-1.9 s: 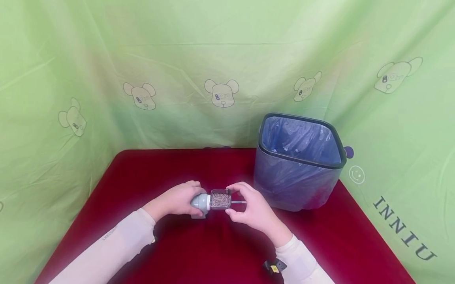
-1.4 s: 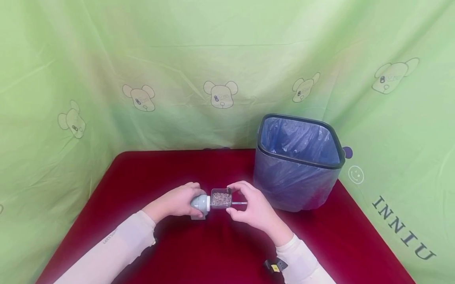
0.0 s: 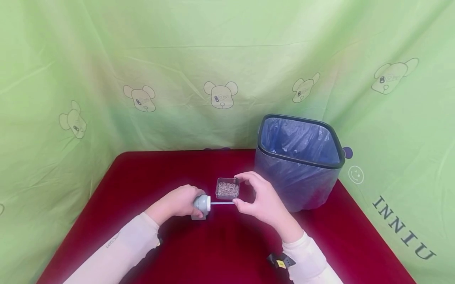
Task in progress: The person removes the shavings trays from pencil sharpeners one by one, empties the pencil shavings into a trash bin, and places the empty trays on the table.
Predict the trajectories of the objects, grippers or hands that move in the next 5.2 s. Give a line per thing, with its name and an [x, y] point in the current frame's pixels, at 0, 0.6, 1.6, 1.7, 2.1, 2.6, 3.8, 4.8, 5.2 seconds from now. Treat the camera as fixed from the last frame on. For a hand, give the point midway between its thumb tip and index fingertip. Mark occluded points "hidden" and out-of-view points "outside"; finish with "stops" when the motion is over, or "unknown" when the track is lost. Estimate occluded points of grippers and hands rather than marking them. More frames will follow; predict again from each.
clear plastic shavings tray: [227, 189] [235, 187] [252, 182] [254, 180] [261, 176] [268, 170] [281, 150] [286, 143] [287, 141]
right hand: [240, 192] [248, 191] [267, 185] [268, 184] [276, 179] [283, 174] [297, 153] [302, 144] [302, 142]

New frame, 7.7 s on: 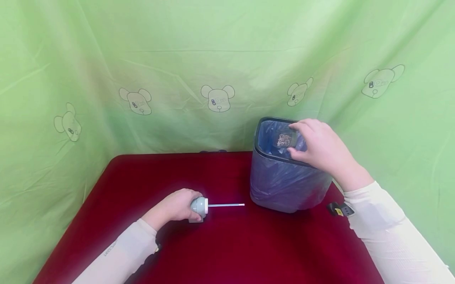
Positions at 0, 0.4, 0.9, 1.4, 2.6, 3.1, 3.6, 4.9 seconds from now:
clear plastic shavings tray: [286, 139] [287, 138] [288, 139] [291, 140] [296, 141] stops
right hand: [296, 138] [297, 138] [298, 138] [299, 138] [303, 140] stops

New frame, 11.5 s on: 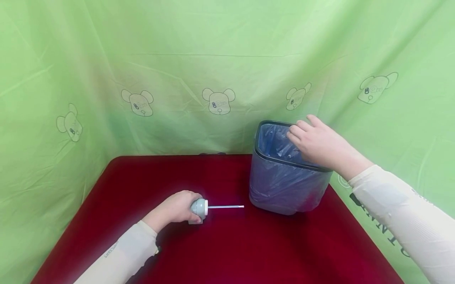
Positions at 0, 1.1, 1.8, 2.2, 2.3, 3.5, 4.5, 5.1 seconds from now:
clear plastic shavings tray: [296, 146] [297, 143] [295, 141] [294, 140] [294, 141] [289, 141] [286, 140] [284, 142]

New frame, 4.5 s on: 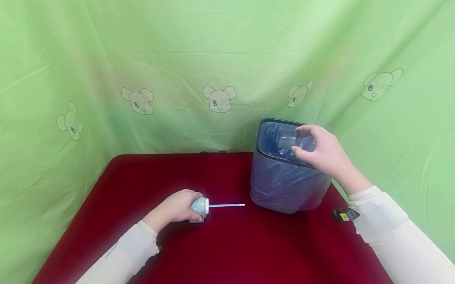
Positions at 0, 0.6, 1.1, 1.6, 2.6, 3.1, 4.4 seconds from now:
clear plastic shavings tray: [288, 139] [285, 141] [282, 143] [279, 147] [274, 156] [271, 160] [265, 172]
right hand: [301, 138] [300, 141] [296, 143] [295, 148] [288, 158] [285, 162] [279, 175]

